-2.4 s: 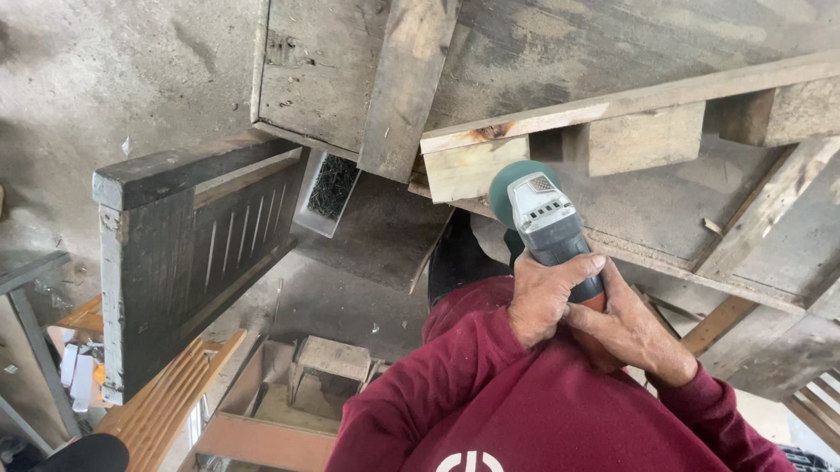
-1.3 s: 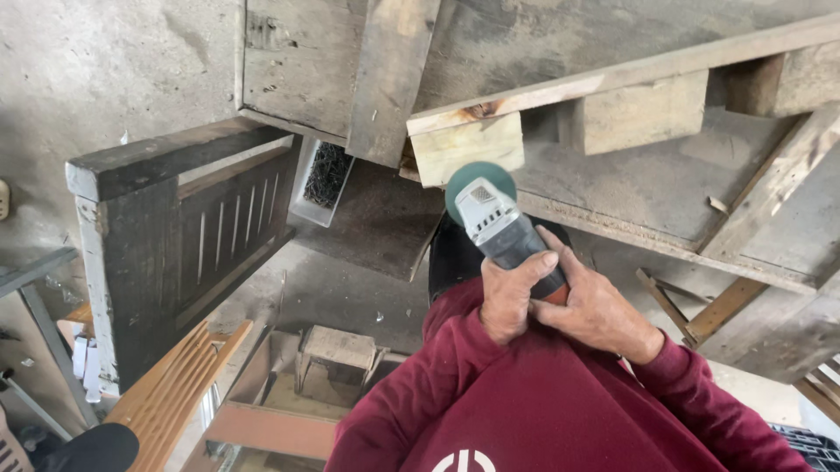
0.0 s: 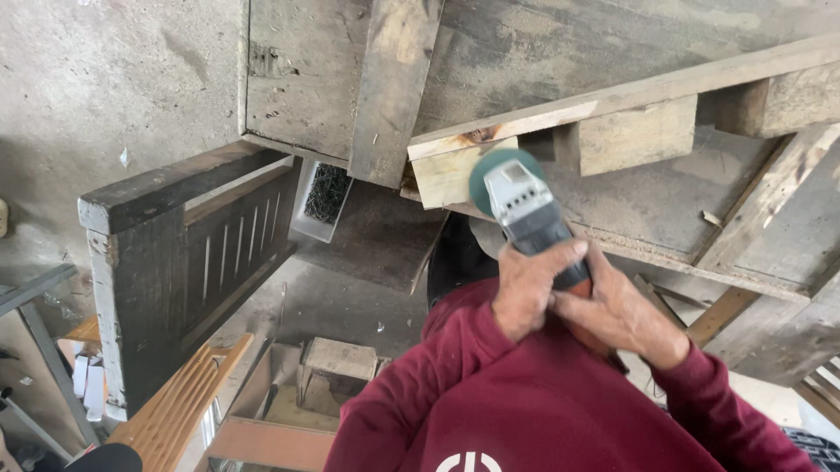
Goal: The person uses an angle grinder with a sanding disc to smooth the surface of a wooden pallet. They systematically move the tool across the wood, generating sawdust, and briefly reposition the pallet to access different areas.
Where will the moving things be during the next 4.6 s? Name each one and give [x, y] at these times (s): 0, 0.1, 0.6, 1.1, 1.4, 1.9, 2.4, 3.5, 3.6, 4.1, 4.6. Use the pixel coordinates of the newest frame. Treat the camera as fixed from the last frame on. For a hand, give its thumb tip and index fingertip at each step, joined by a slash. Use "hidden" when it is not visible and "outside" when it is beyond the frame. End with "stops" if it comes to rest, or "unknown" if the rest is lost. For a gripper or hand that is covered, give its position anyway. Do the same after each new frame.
angle grinder with green sanding disc: [539, 233] [529, 220] [547, 221] [497, 219] [547, 197] [643, 185] [726, 170] [715, 163] [727, 162] [779, 151] [700, 168]
left hand: [580, 246]/[575, 236] [569, 241]/[566, 232] [585, 236]/[577, 229] [535, 231]/[530, 219] [584, 216]/[579, 204] [686, 203]/[676, 189] [768, 186]/[749, 174] [761, 179]/[745, 170] [773, 180]/[758, 170] outside/[820, 150] [751, 180]/[739, 175]
right hand: [551, 300]/[566, 241] [549, 295]/[558, 244] [553, 290]/[570, 246] [518, 287]/[528, 208] [553, 269]/[579, 189] [645, 256]/[679, 171] [745, 241]/[762, 155] [722, 233]/[755, 150] [733, 234]/[768, 150] [782, 224]/[812, 142] [711, 241]/[735, 163]

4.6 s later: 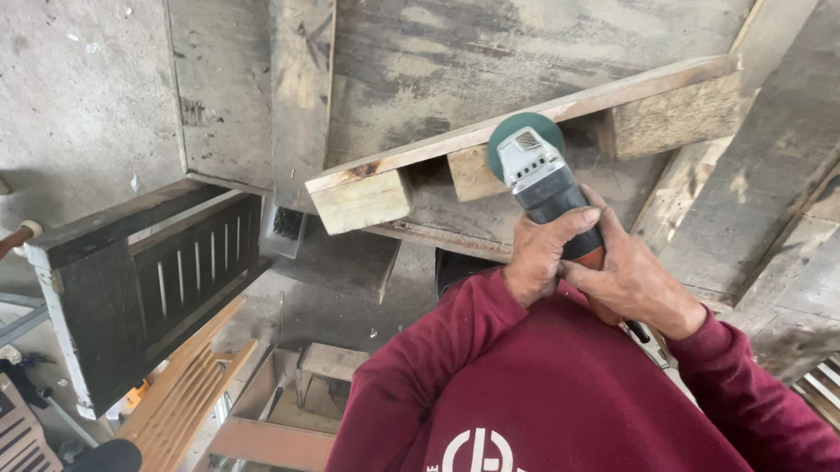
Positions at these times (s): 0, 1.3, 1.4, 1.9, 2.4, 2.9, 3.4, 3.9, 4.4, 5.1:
angle grinder with green sanding disc: [553, 199] [637, 197] [653, 205] [593, 227] [559, 236] [529, 230] [512, 247] [488, 247] [484, 248] [505, 265]
left hand: [589, 210]/[587, 203] [684, 209]/[676, 197] [705, 221]/[694, 208] [641, 236]/[634, 220] [600, 244]/[591, 232] [563, 248]/[560, 241] [546, 251]/[541, 242] [520, 260]/[515, 249] [512, 265]/[513, 258] [537, 290]/[531, 276]
right hand: [564, 267]/[593, 189] [651, 267]/[674, 184] [652, 276]/[690, 192] [606, 296]/[623, 212] [560, 296]/[581, 225] [535, 298]/[557, 227] [518, 305]/[537, 229] [491, 309]/[518, 236] [489, 313]/[512, 256] [510, 336]/[528, 266]

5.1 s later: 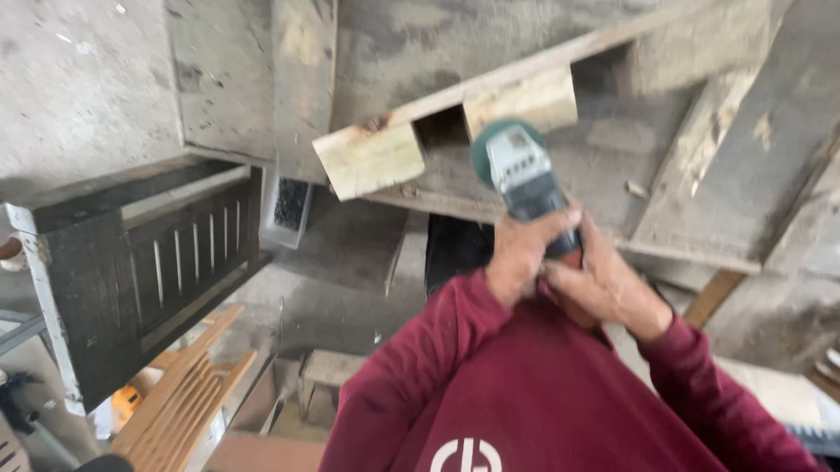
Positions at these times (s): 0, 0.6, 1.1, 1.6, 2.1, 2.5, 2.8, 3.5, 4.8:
angle grinder with green sanding disc: [537, 203] [528, 216] [559, 208] [604, 197] [547, 199] [561, 185] [593, 171] [583, 174] [694, 98]
left hand: [574, 225]/[565, 215] [562, 233]/[558, 224] [591, 223]/[585, 209] [638, 216]/[633, 204] [581, 214]/[573, 203] [593, 202]/[586, 189] [625, 193]/[620, 181] [620, 188]/[610, 178] [747, 109]/[728, 103]
right hand: [547, 277]/[561, 205] [537, 284]/[553, 233] [559, 268]/[581, 195] [593, 253]/[628, 186] [555, 267]/[584, 191] [559, 250]/[592, 171] [583, 235]/[628, 165] [575, 237]/[607, 172] [691, 173]/[726, 92]

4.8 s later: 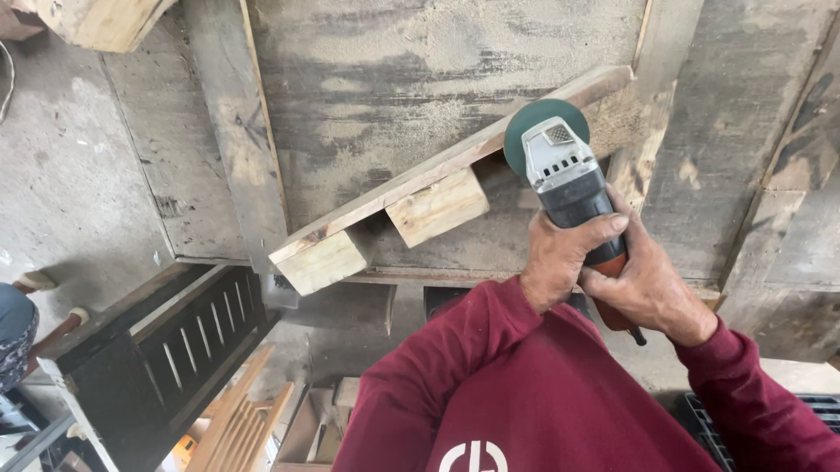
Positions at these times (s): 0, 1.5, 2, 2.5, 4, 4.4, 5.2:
angle grinder with green sanding disc: [576, 202] outside [754, 217] [606, 226] [552, 205] [537, 204] [581, 217]
left hand: [615, 222]/[607, 205] [608, 186]/[585, 91] [626, 224]/[594, 204] [637, 266]/[633, 245] [586, 225]/[584, 203] [567, 226]/[562, 208] [617, 230]/[612, 214]
right hand: [578, 276]/[611, 186] [835, 262]/outside [718, 283]/[775, 199] [589, 292]/[630, 210] [542, 253]/[587, 180] [534, 272]/[568, 189] [579, 292]/[618, 197]

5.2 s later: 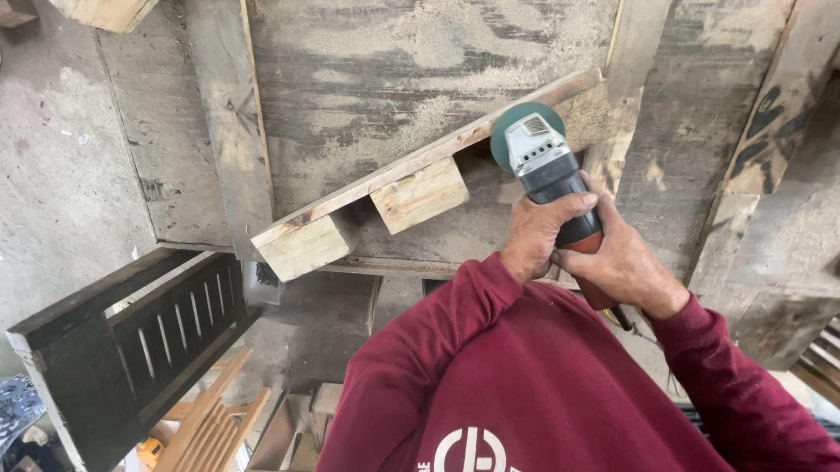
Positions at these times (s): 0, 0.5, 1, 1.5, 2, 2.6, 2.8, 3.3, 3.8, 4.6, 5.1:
angle grinder with green sanding disc: [556, 187] [594, 172] [609, 175] [580, 167] [635, 155] [635, 164] [635, 189] [633, 182] [637, 187] [630, 214] [617, 178]
left hand: [588, 198]/[584, 185] [625, 187]/[617, 172] [646, 183]/[638, 171] [614, 178]/[606, 167] [679, 164]/[670, 152] [678, 185]/[665, 178] [676, 194]/[666, 185] [675, 199]/[666, 190] [673, 208]/[660, 199] [668, 225]/[658, 215] [658, 195]/[642, 182]
right hand: [555, 255]/[589, 169] [593, 242]/[627, 160] [609, 243]/[641, 160] [598, 234]/[620, 140] [638, 225]/[667, 145] [628, 240]/[658, 168] [626, 247]/[656, 171] [626, 252]/[654, 178] [627, 257]/[656, 183] [617, 273]/[645, 200] [609, 248]/[642, 173]

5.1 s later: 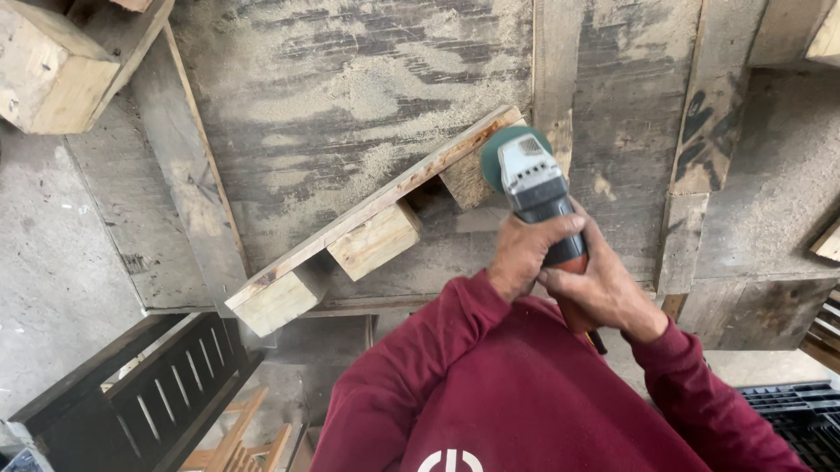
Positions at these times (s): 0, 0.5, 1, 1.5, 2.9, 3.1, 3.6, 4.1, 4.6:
angle grinder with green sanding disc: [543, 207] [529, 219] [532, 244] [536, 248] [539, 228] [527, 232] [555, 226] [581, 212] [550, 209]
left hand: [578, 223]/[568, 208] [563, 237]/[558, 224] [563, 258]/[559, 245] [567, 262]/[564, 249] [568, 242]/[564, 228] [557, 241]/[553, 227] [586, 240]/[583, 225] [614, 227]/[611, 214] [583, 219]/[578, 205]
right hand: [543, 276]/[570, 197] [538, 288]/[554, 212] [533, 307]/[552, 234] [540, 311]/[559, 235] [555, 296]/[570, 209] [539, 292]/[558, 209] [561, 289]/[584, 210] [578, 276]/[609, 199] [559, 275]/[581, 195]

